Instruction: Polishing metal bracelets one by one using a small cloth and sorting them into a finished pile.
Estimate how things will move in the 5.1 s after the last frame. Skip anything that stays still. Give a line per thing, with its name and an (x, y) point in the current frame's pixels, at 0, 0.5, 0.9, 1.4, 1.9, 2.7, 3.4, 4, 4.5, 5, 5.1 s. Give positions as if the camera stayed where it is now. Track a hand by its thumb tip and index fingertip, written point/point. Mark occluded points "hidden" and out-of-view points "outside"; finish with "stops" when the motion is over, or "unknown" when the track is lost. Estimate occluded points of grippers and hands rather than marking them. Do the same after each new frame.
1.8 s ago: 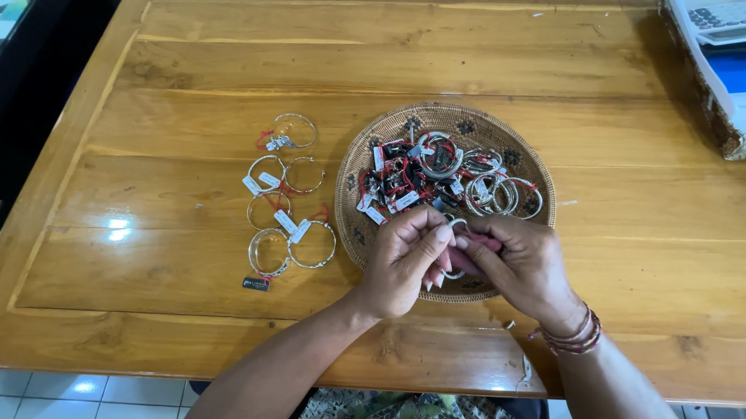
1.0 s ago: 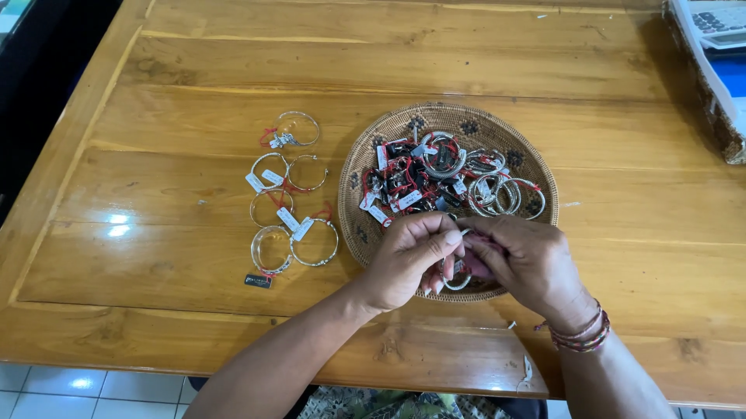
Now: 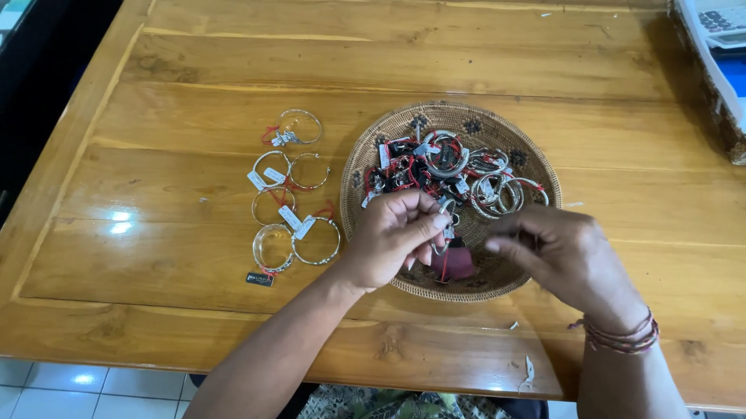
small maroon polishing cloth: (452, 262) (448, 252) (453, 243) (466, 223) (480, 210) (461, 229) (458, 232) (467, 218) (463, 229) (472, 219) (471, 222)
thin silver bangle with tag: (443, 226) (438, 218) (447, 250) (451, 237) (467, 231) (472, 248) (461, 245) (458, 237) (461, 242) (461, 236) (462, 236)
left hand: (444, 219)/(445, 226) (436, 211)/(438, 216) (447, 229)/(453, 236) (434, 228)/(439, 239) (448, 238)/(450, 225) (446, 237)/(452, 237) (447, 232)/(455, 233) (442, 231)/(452, 230) (451, 233)/(457, 231) (445, 233)/(451, 229) (442, 229)/(448, 226)
right hand: (489, 245)/(488, 234) (462, 268)/(465, 256) (456, 245)/(455, 233) (473, 218)/(470, 213) (489, 216)/(490, 212) (468, 223)/(466, 219) (465, 226)/(462, 219) (478, 217)/(476, 208) (467, 226)/(461, 217) (487, 216)/(488, 213) (486, 217)/(485, 215)

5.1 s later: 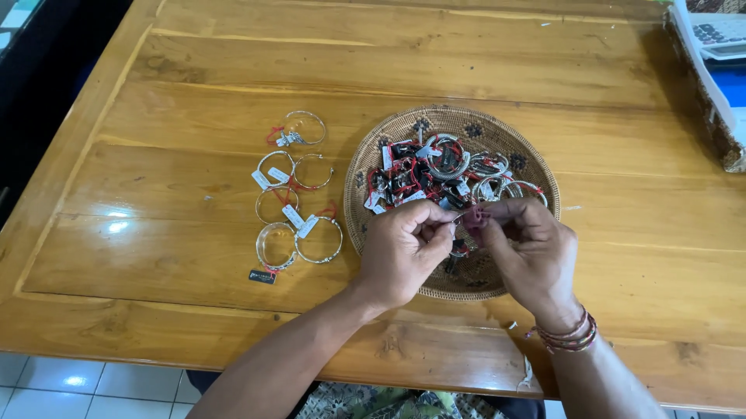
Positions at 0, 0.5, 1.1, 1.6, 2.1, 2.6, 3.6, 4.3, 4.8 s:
small maroon polishing cloth: (473, 221) (461, 234) (516, 206) (491, 214) (488, 221) (485, 217) (481, 218) (484, 209) (452, 210)
thin silver bangle with tag: (464, 235) (467, 244) (324, 121) (330, 138) (328, 161) stops
thin open silver cuff bracelet: (312, 171) (312, 171) (312, 171) hidden hidden hidden hidden (310, 197) (312, 198)
round silver bangle with white tag: (275, 169) (275, 169) (275, 169) (275, 169) (275, 169) (275, 169) (260, 170) (260, 161) (260, 161)
left hand: (445, 227)/(450, 224) (451, 232)/(458, 225) (292, 114)/(300, 109) (315, 131)/(321, 136) (308, 154)/(314, 157) (296, 161)/(304, 165) (318, 171)/(310, 182) (284, 180)/(290, 185) (292, 187)/(295, 186)
right hand: (487, 217)/(486, 214) (469, 230)/(468, 228) (529, 204)/(540, 203) (508, 213)/(518, 209) (506, 222)/(511, 216) (501, 219)/(510, 209) (495, 218)/(504, 211) (496, 209)/(502, 202) (461, 205)/(445, 198)

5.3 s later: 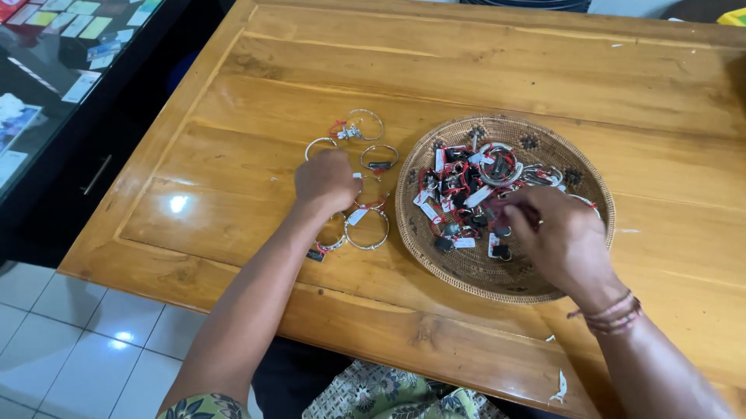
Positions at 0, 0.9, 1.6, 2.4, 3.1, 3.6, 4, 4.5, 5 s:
small maroon polishing cloth: (504, 218) (507, 227) (489, 253) (500, 244) (556, 198) (515, 208) (517, 224) (520, 226) (518, 242)
thick braided silver bracelet: (499, 164) (499, 164) (501, 164) (496, 148) (517, 191) (503, 195) (498, 194) (506, 206) (508, 220)
left hand: (351, 182)/(344, 179) (391, 191)/(393, 183) (474, 193)/(488, 185) (495, 161)/(486, 160) (505, 203)/(515, 199) (495, 212)/(490, 213) (503, 214)/(502, 215) (506, 234)/(508, 238) (507, 265)/(499, 266)
right hand: (507, 210)/(503, 198) (515, 222)/(511, 215) (494, 253)/(490, 251) (502, 239)/(500, 242) (568, 195)/(564, 190) (510, 235)/(526, 206) (520, 217)/(518, 213) (519, 230)/(526, 222) (528, 223)/(518, 217)

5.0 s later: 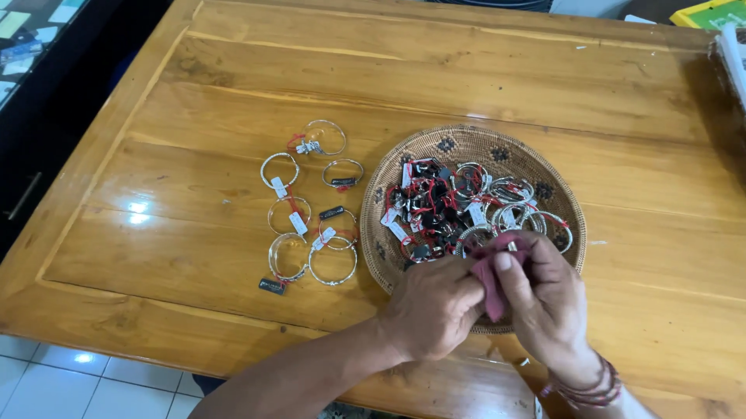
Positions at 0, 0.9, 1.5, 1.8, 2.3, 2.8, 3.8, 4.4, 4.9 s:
small maroon polishing cloth: (494, 275) (513, 286) (492, 251) (501, 267) (504, 264) (513, 259) (504, 251) (512, 260) (513, 291)
thick braided silver bracelet: (483, 248) (478, 253) (474, 242) (476, 246) (481, 248) (482, 252) (476, 248) (482, 251) (493, 279)
left hand: (483, 299)/(475, 300) (487, 296)/(480, 292) (485, 275)/(470, 278) (491, 288)/(487, 279) (484, 284)/(491, 277) (491, 290)/(477, 285) (490, 285)/(488, 281) (480, 277)/(482, 281) (481, 274)/(482, 306)
right hand: (504, 255)/(493, 246) (526, 235)/(508, 272) (507, 262)/(519, 218) (508, 261)/(503, 224) (516, 243)/(504, 273) (527, 246)/(506, 249) (523, 242)/(505, 267) (509, 260)/(494, 267) (512, 277)/(488, 263)

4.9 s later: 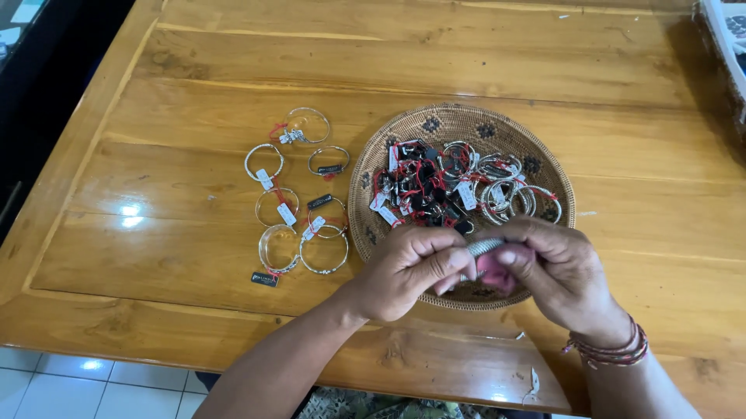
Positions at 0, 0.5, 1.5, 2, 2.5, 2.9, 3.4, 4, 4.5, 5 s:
small maroon polishing cloth: (501, 267) (491, 257) (505, 239) (490, 230) (464, 246) (463, 239) (464, 244) (492, 246) (471, 250) (489, 236)
thick braided silver bracelet: (480, 256) (470, 270) (470, 266) (452, 245) (465, 264) (461, 263) (457, 256) (457, 238) (462, 252) (478, 255)
left hand: (467, 251)/(469, 283) (469, 254)/(470, 283) (467, 263)/(468, 270) (437, 219)/(441, 229) (450, 238)/(451, 261) (441, 245)/(443, 259) (444, 230)/(446, 252) (447, 240)/(450, 249) (472, 266)/(472, 267) (455, 260)/(459, 250)
right hand: (500, 253)/(475, 241) (482, 251)/(474, 256) (506, 210)/(497, 245) (491, 236)/(477, 235) (484, 232)/(473, 260) (473, 235)/(460, 238) (480, 246)/(462, 248) (506, 237)/(482, 248) (478, 239)/(463, 249) (515, 220)/(489, 231)

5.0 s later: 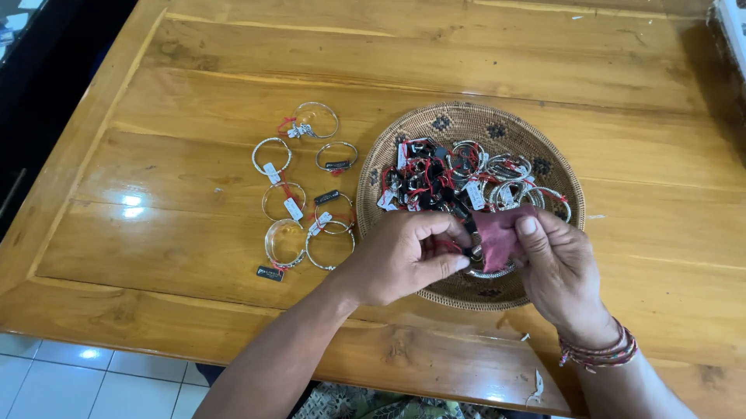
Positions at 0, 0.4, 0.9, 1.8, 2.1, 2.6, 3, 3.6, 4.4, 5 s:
small maroon polishing cloth: (498, 236) (486, 234) (480, 238) (500, 225) (488, 235) (491, 230) (489, 234) (490, 227) (485, 224) (476, 224)
thick braided silver bracelet: (486, 255) (472, 248) (475, 252) (469, 241) (460, 242) (462, 230) (464, 228) (459, 236) stops
left hand: (464, 259)/(468, 250) (464, 245)/(465, 244) (475, 250)/(464, 257) (449, 234)/(455, 223) (453, 229)/(460, 228) (450, 227)/(458, 231) (454, 235)/(462, 234) (458, 231)/(459, 228) (455, 217)/(457, 221) (455, 219)/(457, 221)
right hand: (525, 221)/(497, 231) (498, 232)/(475, 241) (480, 235)/(460, 244) (510, 233)/(500, 223) (495, 253)/(509, 238) (485, 257)/(500, 247) (482, 254)/(493, 250) (501, 244)/(510, 235) (475, 243)/(475, 232) (482, 245)/(476, 234)

